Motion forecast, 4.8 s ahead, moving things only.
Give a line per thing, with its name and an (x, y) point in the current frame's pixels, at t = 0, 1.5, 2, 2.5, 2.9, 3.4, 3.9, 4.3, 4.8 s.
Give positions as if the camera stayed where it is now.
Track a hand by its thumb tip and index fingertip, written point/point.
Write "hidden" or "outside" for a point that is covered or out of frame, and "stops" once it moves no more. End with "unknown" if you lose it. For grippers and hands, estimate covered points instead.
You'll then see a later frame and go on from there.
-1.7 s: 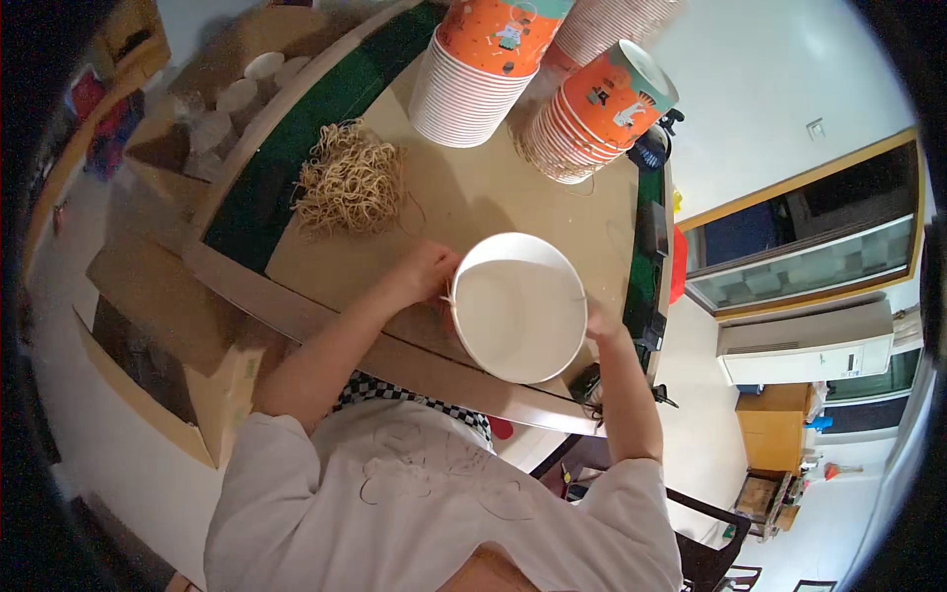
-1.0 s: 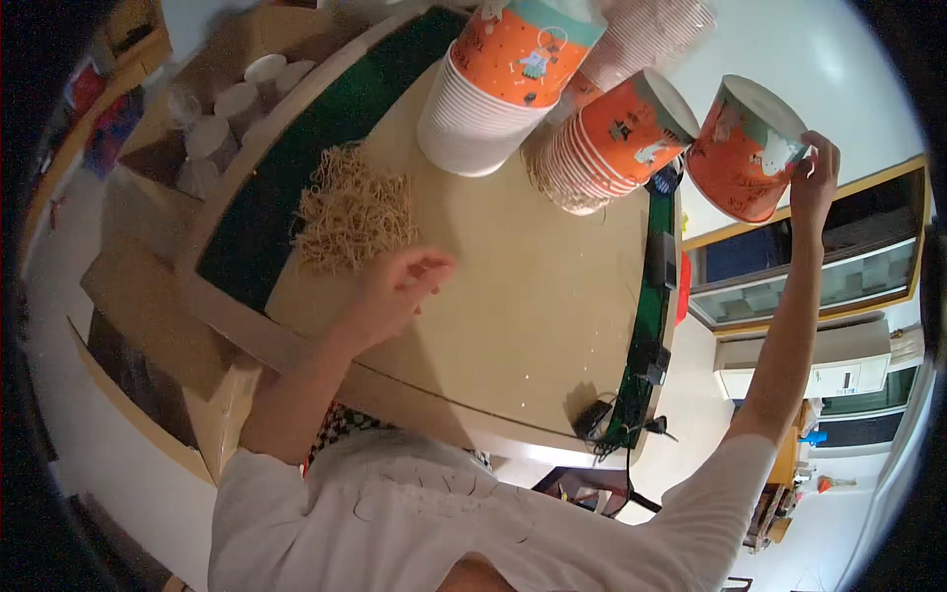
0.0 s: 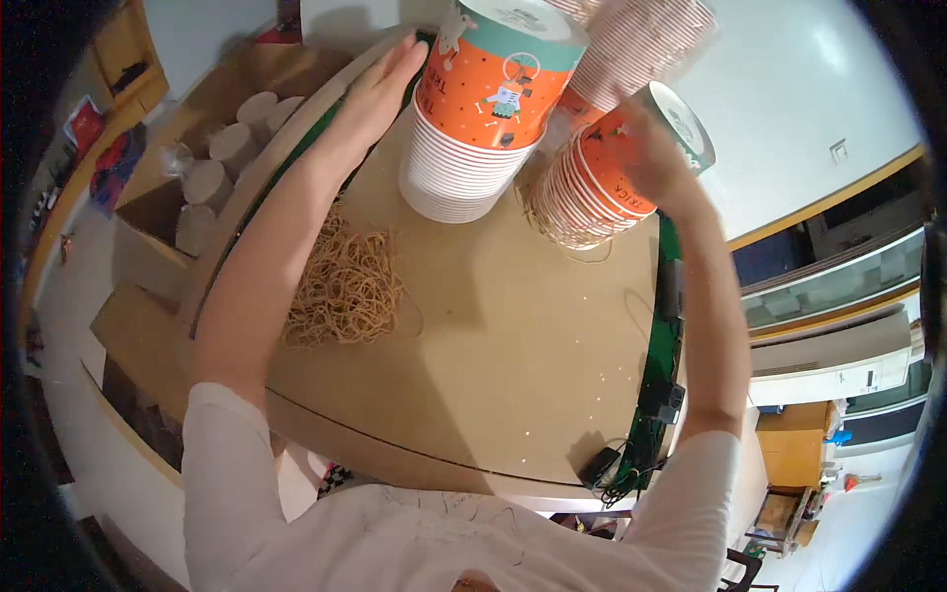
orange Halloween paper bucket: (497, 77) (497, 77) (497, 77) (497, 77) (497, 77) (497, 77) (499, 342) (515, 357) (535, 373)
piece of tan twine: hidden hidden hidden hidden (494, 512) (503, 491) (546, 453) (536, 423) (533, 425)
left hand: (431, 51)/(431, 47) (394, 258)/(393, 256) (401, 233)/(402, 233) (428, 128)/(428, 127) (480, 519)/(489, 519) (463, 483)/(476, 479) (483, 419)/(493, 408) (510, 425)/(523, 414) (546, 428)/(546, 416)
right hand: (620, 139)/(623, 76) (620, 431)/(631, 404) (611, 457)/(615, 437) (610, 470)/(611, 453) (478, 552)/(528, 507) (506, 494)/(506, 490) (552, 456)/(548, 451) (538, 430)/(544, 417) (539, 432)/(536, 426)

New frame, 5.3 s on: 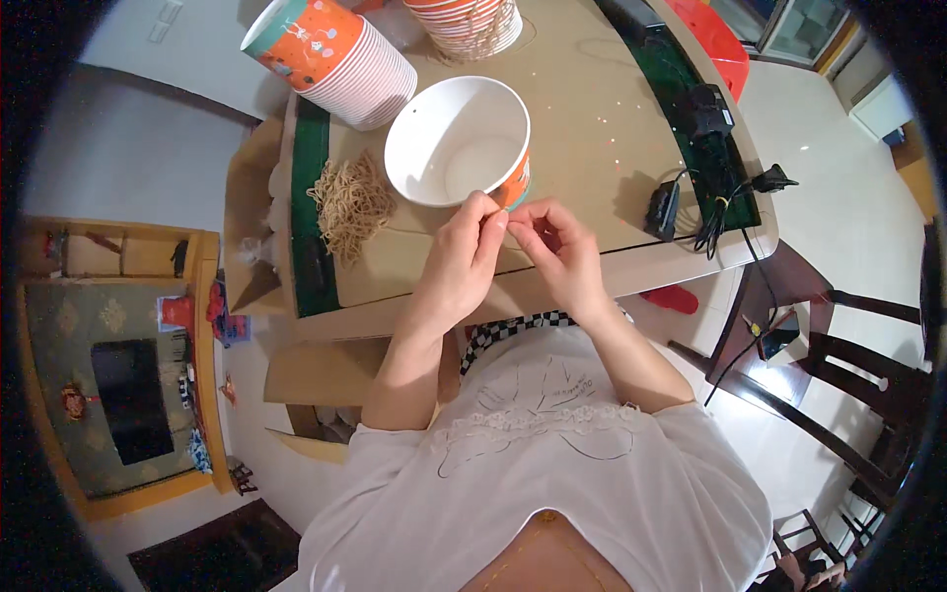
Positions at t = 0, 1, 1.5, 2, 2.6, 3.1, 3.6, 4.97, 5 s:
orange Halloween paper bucket: (459, 145) (459, 144) (450, 146) (440, 156) (440, 156) (450, 143) (433, 166) (389, 199) (389, 200)
piece of tan twine: (507, 216) (513, 187) (511, 166) (506, 188) (498, 179) (503, 159) (490, 172) (495, 181) (494, 183)
left hand: (502, 216)/(491, 225) (491, 179)/(503, 172) (496, 164)/(495, 160) (528, 232)/(505, 211) (480, 189)/(474, 190) (484, 179)/(489, 173) (466, 192)/(464, 198) (495, 177)/(497, 187) (491, 172)/(494, 184)
right hand: (514, 229)/(518, 223) (516, 190)/(521, 190) (519, 171)/(517, 164) (505, 169)/(509, 172) (511, 165)/(513, 158) (507, 137)/(508, 138) (500, 136)/(500, 137) (510, 179)/(510, 174) (509, 179)/(508, 174)

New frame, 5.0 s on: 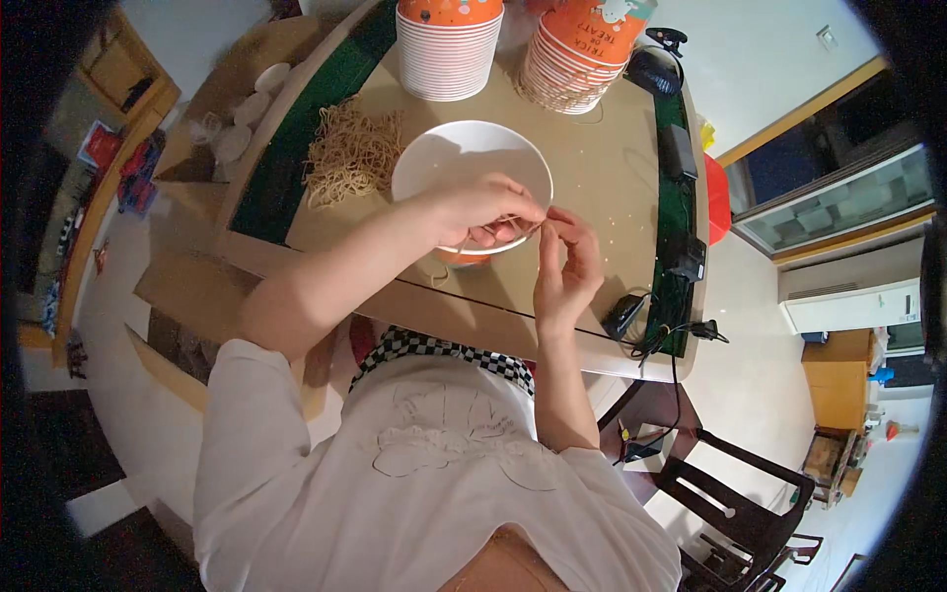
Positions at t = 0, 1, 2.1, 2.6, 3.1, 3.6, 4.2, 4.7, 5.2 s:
orange Halloween paper bucket: (472, 189) (449, 181) (449, 181) (449, 181) (449, 181) (449, 181) (516, 184) (524, 195) (462, 184)
piece of tan twine: (531, 226) (514, 226) (515, 213) (507, 199) (512, 210) (514, 228) (463, 247) (463, 271) (477, 291)
left hand: (538, 217)/(533, 227) (514, 211)/(519, 207) (513, 203)/(511, 201) (495, 177)/(487, 173) (500, 207)/(490, 198) (513, 220)/(506, 225) (460, 253)/(463, 254) (464, 242)/(473, 243) (373, 183)/(379, 184)
right hand: (543, 230)/(545, 225) (527, 223)/(529, 217) (518, 220)/(525, 212) (516, 218)/(520, 214) (522, 221)/(525, 214) (518, 232)/(515, 224) (482, 241)/(492, 241) (444, 295)/(449, 270) (585, 369)/(579, 354)

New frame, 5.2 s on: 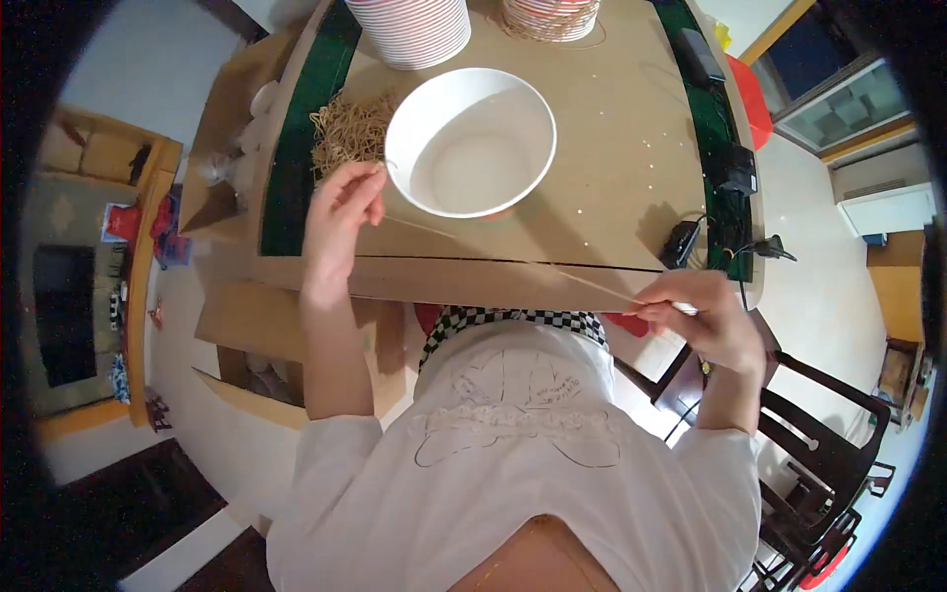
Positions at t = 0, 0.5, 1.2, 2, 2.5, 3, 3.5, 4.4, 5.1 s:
orange Halloween paper bucket: (471, 145) (451, 136) (516, 141) (516, 141) (517, 139) (517, 136) (512, 147) (500, 174) (487, 159)
piece of tan twine: (511, 258) (702, 218) (536, 241) (551, 251) (539, 230) (569, 170) (441, 157) (462, 178) (457, 159)
left hand: (376, 173)/(384, 171) (508, 189)/(508, 154) (542, 184)/(541, 183) (564, 201)/(560, 196) (555, 179)/(567, 168) (561, 166)/(561, 156) (492, 223)/(504, 204) (568, 197)/(562, 191) (568, 204)/(573, 204)
right hand: (645, 322)/(637, 305) (834, 254)/(797, 278) (616, 193)/(623, 176) (571, 221)/(574, 218) (577, 193)/(581, 196) (590, 178)/(595, 160) (582, 166)/(584, 157) (585, 186)/(587, 182) (601, 164)/(599, 164)

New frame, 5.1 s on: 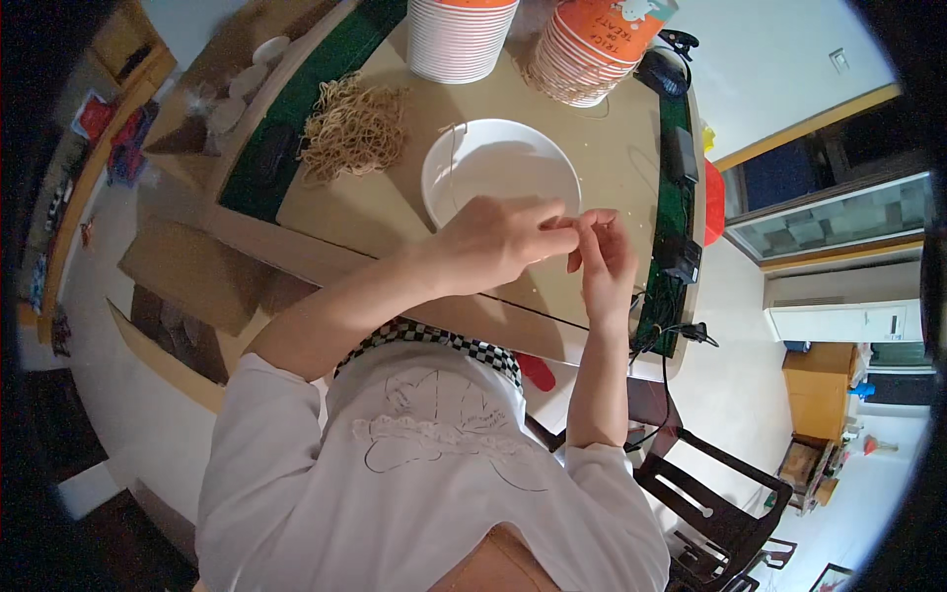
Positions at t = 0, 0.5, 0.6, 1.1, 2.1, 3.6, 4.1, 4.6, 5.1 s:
orange Halloween paper bucket: (502, 189) (502, 189) (502, 189) (502, 189) (502, 189) (502, 189) (486, 200) stops
piece of tan twine: (456, 178) (453, 163) (455, 160) (463, 164) (522, 232) (537, 217) (539, 213) (552, 213) (556, 245)
left hand: (542, 249)/(547, 251) (514, 237)/(519, 242) (510, 237)/(518, 242) (546, 241)/(543, 234) (533, 220)/(534, 218) (534, 207)/(528, 206) (541, 203)/(533, 201) (553, 197)/(549, 202) (569, 230)/(560, 230)
right hand: (578, 224)/(576, 223) (559, 229)/(557, 226) (553, 230)/(551, 227) (552, 230)/(551, 226) (545, 232)/(548, 225) (541, 226)/(547, 223) (547, 226)/(548, 224) (556, 223)/(557, 219) (569, 239)/(573, 237)

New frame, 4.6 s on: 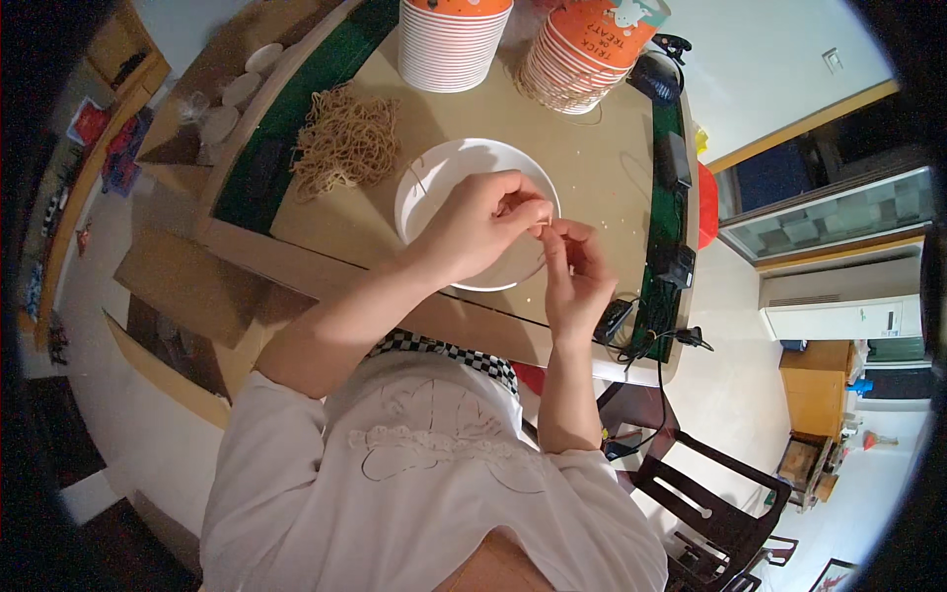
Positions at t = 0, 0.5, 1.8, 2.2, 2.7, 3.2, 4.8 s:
orange Halloween paper bucket: (478, 215) (476, 217) (496, 243) (501, 245) (579, 191) outside (592, 15)
piece of tan twine: (545, 223) (549, 256) (572, 248) hidden hidden hidden hidden
left hand: (545, 208)/(542, 213) (561, 241)/(552, 241) (460, 186)/(468, 190) (459, 194)/(465, 203) (456, 175)/(462, 153) (281, 297)/(227, 282) (422, 125)/(435, 103)
right hand: (548, 233)/(550, 229) (561, 249)/(565, 248) (549, 223)/(543, 213) (558, 263)/(544, 226) (673, 158)/(667, 126) outside (665, 39)/(751, 38)

